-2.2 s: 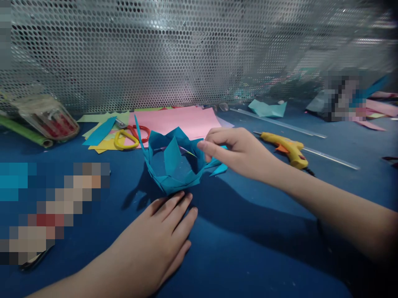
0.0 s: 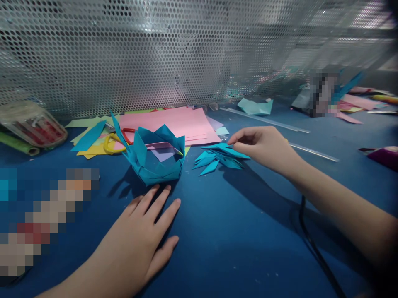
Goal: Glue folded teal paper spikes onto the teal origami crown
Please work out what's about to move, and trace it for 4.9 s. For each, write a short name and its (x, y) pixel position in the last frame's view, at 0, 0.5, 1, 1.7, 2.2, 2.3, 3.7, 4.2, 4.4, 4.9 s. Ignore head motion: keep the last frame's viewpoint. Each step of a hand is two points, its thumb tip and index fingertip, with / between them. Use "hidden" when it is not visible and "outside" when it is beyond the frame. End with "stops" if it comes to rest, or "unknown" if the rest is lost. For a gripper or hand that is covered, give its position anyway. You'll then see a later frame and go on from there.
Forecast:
yellow hot glue gun: (261, 146) (261, 146) (261, 146) (261, 146) (261, 146) (261, 146) (278, 142) (272, 110) (257, 147) (217, 185)
folded teal paper spike: (235, 153) (235, 153) (235, 154) (233, 153) (230, 139) (227, 145) (174, 204) (178, 207) (178, 208) (173, 211)
left hand: (170, 231)/(181, 202) (170, 231)/(181, 203) (170, 229)/(180, 202) (169, 229)/(180, 202) (169, 229)/(182, 207) (169, 228)/(186, 213) (163, 215)/(170, 215) (168, 212)/(172, 204) (171, 216)/(174, 199) (172, 218)/(173, 197)
right hand: (234, 147)/(230, 149) (232, 146)/(229, 148) (225, 149)/(228, 146) (231, 146)/(228, 150) (227, 141)/(221, 143) (222, 147)/(214, 150) (273, 147)/(290, 145) (259, 133)/(265, 130) (231, 166)/(248, 164) (222, 187)/(223, 188)

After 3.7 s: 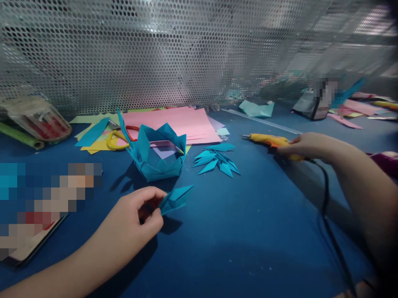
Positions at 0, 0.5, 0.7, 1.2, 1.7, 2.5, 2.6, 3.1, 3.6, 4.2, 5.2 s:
yellow hot glue gun: (277, 143) (271, 111) (256, 145) (216, 181) (217, 184) (217, 186) (216, 188) (217, 189) (219, 191) (219, 192) (220, 195)
left hand: (163, 208)/(170, 209) (168, 206)/(172, 199) (170, 210)/(173, 194) (171, 211)/(173, 192) (174, 210)/(174, 196) (171, 207)/(173, 194) (172, 208)/(173, 195) (171, 209)/(173, 196) (172, 209)/(173, 197) (171, 209)/(174, 197) (170, 206)/(175, 193)
right hand: (272, 148)/(288, 146) (258, 134)/(265, 131) (230, 164)/(246, 163) (220, 184)/(221, 185) (215, 186)/(219, 186) (217, 187)/(216, 187) (216, 188)/(214, 188) (217, 187)/(214, 189) (214, 191)/(216, 190) (215, 191)/(216, 190) (215, 194)/(215, 188)

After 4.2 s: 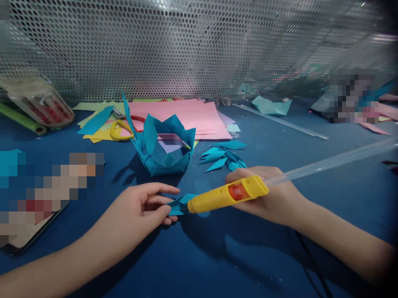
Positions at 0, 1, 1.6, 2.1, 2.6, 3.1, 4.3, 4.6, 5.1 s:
yellow hot glue gun: (231, 194) (232, 197) (280, 149) (288, 137) (291, 146) stops
folded teal paper spike: (180, 204) (182, 203) (183, 194) (187, 201) (187, 197) (194, 208) (198, 225) (202, 222) (203, 225)
left hand: (175, 208)/(179, 194) (175, 204)/(181, 190) (173, 198)/(179, 183) (176, 207)/(177, 191) (178, 200)/(175, 187) (184, 210)/(186, 195) (191, 228)/(189, 200) (193, 220)/(188, 197) (185, 232)/(184, 229)
right hand: (225, 192)/(225, 190) (226, 195)/(225, 188) (259, 155)/(265, 153) (284, 135)/(293, 153) (241, 174)/(237, 155) (195, 218)/(199, 215) (193, 255)/(199, 230) (198, 247)/(199, 227) (197, 249)/(198, 234)

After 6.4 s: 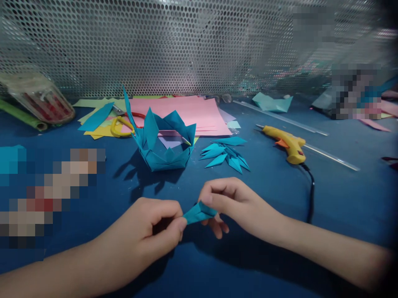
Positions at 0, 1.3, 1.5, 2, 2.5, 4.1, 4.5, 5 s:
yellow hot glue gun: (287, 141) (287, 141) (287, 141) (287, 141) (287, 141) (291, 137) (315, 103) (262, 161)
folded teal paper spike: (198, 214) (211, 210) (216, 217) (209, 211) (204, 199) (155, 176) (156, 179) (161, 184)
left hand: (184, 222)/(167, 243) (186, 218)/(162, 242) (187, 229)/(174, 256) (179, 209)/(176, 233) (172, 198)/(187, 203) (175, 179)/(170, 181) (173, 184)/(167, 186) (175, 178)/(175, 187)
right hand: (189, 211)/(203, 218) (192, 237)/(202, 226) (193, 252)/(202, 238) (187, 236)/(206, 232) (189, 218)/(201, 223) (284, 143)/(299, 146) (293, 126)/(297, 125) (239, 171)/(247, 168)

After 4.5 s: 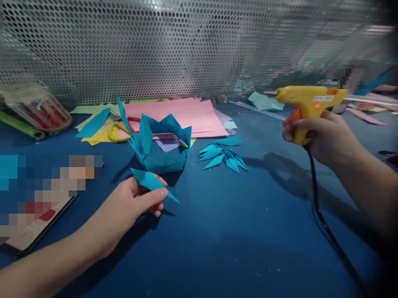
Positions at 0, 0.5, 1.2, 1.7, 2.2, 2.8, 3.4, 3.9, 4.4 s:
yellow hot glue gun: (308, 102) (256, 162) (231, 184) (230, 182) (232, 184) (231, 187) (223, 181) (222, 181) (225, 179)
folded teal paper spike: (154, 184) (159, 189) stops
left hand: (171, 188)/(165, 190) (172, 182)/(173, 191) (173, 185)/(174, 193) (172, 185)/(172, 191) (171, 185)/(172, 191) (173, 184)/(174, 190) (175, 186)/(177, 192) stops
right hand: (287, 125)/(291, 124) (235, 173)/(243, 169) (219, 188)/(226, 187) (220, 183)/(225, 186) (220, 185)/(228, 186) (220, 188)/(228, 189) stops

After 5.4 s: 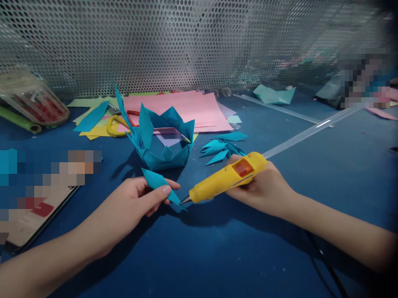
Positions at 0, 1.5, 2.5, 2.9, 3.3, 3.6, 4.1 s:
folded teal paper spike: (162, 186) (163, 188) (164, 190) (166, 192) (166, 192) (170, 196) (171, 196)
left hand: (176, 183)/(179, 188) (178, 187)/(180, 190) (178, 188)/(182, 192) (181, 192)/(185, 194) (184, 193)/(188, 195) (185, 198)/(190, 198) (186, 199)/(190, 195)
right hand: (225, 180)/(229, 184) (224, 185)/(231, 183) (224, 187)/(228, 186) (226, 187)/(232, 187) (230, 191)/(234, 188) (228, 191)/(232, 188) (225, 191)/(230, 189)

